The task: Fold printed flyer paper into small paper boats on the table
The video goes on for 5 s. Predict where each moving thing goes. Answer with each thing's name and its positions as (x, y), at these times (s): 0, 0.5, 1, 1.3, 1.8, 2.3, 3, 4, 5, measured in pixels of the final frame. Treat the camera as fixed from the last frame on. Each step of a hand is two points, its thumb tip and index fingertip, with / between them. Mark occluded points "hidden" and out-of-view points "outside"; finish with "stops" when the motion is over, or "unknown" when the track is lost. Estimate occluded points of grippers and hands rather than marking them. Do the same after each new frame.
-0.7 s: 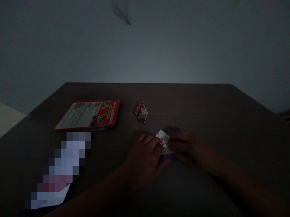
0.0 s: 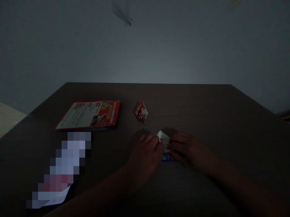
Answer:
left hand: (162, 150)/(163, 149) (159, 154)/(160, 154) (161, 153)/(160, 154) (164, 150)/(162, 148) (162, 147)/(158, 147) (159, 148)/(152, 148) (155, 147)/(145, 149) (148, 150)/(140, 151) (145, 148)/(144, 146)
right hand: (170, 152)/(168, 152) (172, 155)/(171, 155) (173, 155)/(170, 154) (169, 150)/(170, 150) (167, 147)/(172, 148) (168, 147)/(172, 148) (171, 147)/(174, 147) (175, 148)/(177, 147) (180, 142)/(179, 142)

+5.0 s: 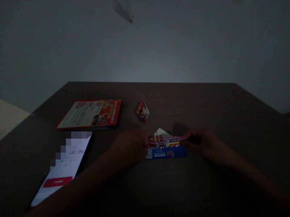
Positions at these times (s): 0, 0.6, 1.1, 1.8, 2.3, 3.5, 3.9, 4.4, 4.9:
partly folded printed flyer: (164, 145) (169, 145) (171, 145) (171, 142) (170, 138) (167, 144) (165, 141) stops
left hand: (146, 148)/(145, 146) (166, 153)/(165, 139) (163, 148)/(166, 140) (164, 145)/(169, 142) (169, 145)/(173, 143) (165, 154)/(165, 149) (163, 152)/(163, 151) (163, 152)/(163, 151) (164, 149)/(162, 148)
right hand: (182, 142)/(181, 142) (182, 144)/(182, 138) (186, 145)/(182, 135) (177, 144)/(175, 137) (183, 135)/(182, 131) (174, 166)/(167, 145) (173, 155)/(166, 149) (172, 153)/(166, 150) (170, 150)/(166, 148)

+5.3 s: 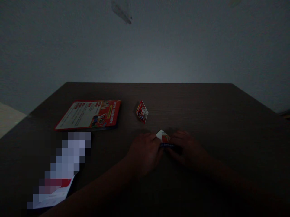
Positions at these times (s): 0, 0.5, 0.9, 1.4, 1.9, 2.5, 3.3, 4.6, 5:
left hand: (163, 149)/(161, 146) (161, 148)/(155, 147) (159, 148)/(149, 146) (151, 148)/(142, 145) (148, 148)/(142, 145) (158, 146)/(154, 143) (159, 145)/(157, 145) (157, 146)/(159, 137) (160, 153)/(160, 152)
right hand: (169, 149)/(166, 147) (168, 148)/(169, 147) (170, 147)/(174, 147) (174, 145)/(180, 148) (175, 145)/(183, 149) (173, 145)/(175, 142) (168, 144)/(167, 138) (173, 143)/(170, 139) (176, 152)/(169, 152)

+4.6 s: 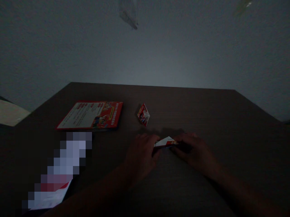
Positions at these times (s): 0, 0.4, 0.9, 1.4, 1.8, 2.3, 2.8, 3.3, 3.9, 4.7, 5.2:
partly folded printed flyer: (165, 142) (167, 150) (165, 152) (166, 152) (166, 152) (164, 148) (164, 151) (165, 150) (168, 146) (170, 144) (170, 144)
left hand: (158, 150)/(160, 141) (161, 157)/(161, 156) (161, 166)/(163, 158) (162, 167)/(163, 153) (161, 168)/(163, 153) (162, 167)/(164, 154) (158, 168)/(159, 149) (158, 165)/(156, 158) (159, 162)/(166, 153) (162, 154)/(164, 156) (163, 154)/(162, 158)
right hand: (175, 147)/(171, 143) (177, 157)/(170, 156) (176, 170)/(163, 157) (177, 167)/(162, 157) (182, 164)/(170, 160) (173, 164)/(162, 152) (178, 161)/(172, 156) (177, 152)/(176, 151) (173, 159)/(169, 151) (174, 156)/(167, 150) (174, 156)/(167, 151)

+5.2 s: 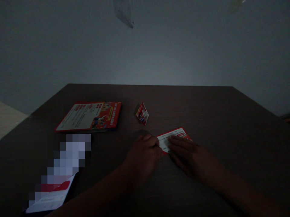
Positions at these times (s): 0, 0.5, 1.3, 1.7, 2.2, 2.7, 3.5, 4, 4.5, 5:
left hand: (162, 153)/(161, 157) (162, 156)/(162, 155) (165, 153)/(162, 154) (162, 154)/(163, 154) (164, 151)/(162, 152) (162, 153)/(161, 150) (162, 149)/(159, 145) (161, 151)/(159, 145) (162, 157)/(165, 151) (161, 158)/(166, 151)
right hand: (173, 155)/(167, 150) (173, 155)/(166, 150) (169, 156)/(167, 156) (169, 156)/(166, 156) (170, 156)/(165, 151) (170, 158)/(165, 152) (168, 161)/(163, 155) (169, 160)/(167, 153) (170, 160)/(167, 153) (171, 160)/(170, 157)

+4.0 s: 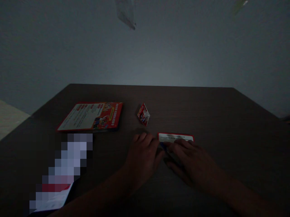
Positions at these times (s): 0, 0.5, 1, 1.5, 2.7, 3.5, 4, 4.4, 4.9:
partly folded printed flyer: (174, 142) (175, 142) (175, 142) (176, 142) (174, 142) (173, 144) (167, 146) (165, 145) (165, 144)
left hand: (163, 152)/(160, 146) (163, 158)/(166, 151) (163, 159)/(168, 152) (165, 157)/(163, 144) (166, 159)/(165, 151) (167, 162)/(168, 151) (171, 164)/(159, 152) (169, 160)/(157, 153) (167, 157)/(157, 152)
right hand: (170, 161)/(168, 154) (171, 161)/(169, 154) (172, 161)/(171, 158) (172, 161)/(169, 153) (172, 164)/(168, 153) (175, 162)/(167, 148) (181, 152)/(173, 145) (185, 154)/(176, 148) (185, 156)/(174, 151)

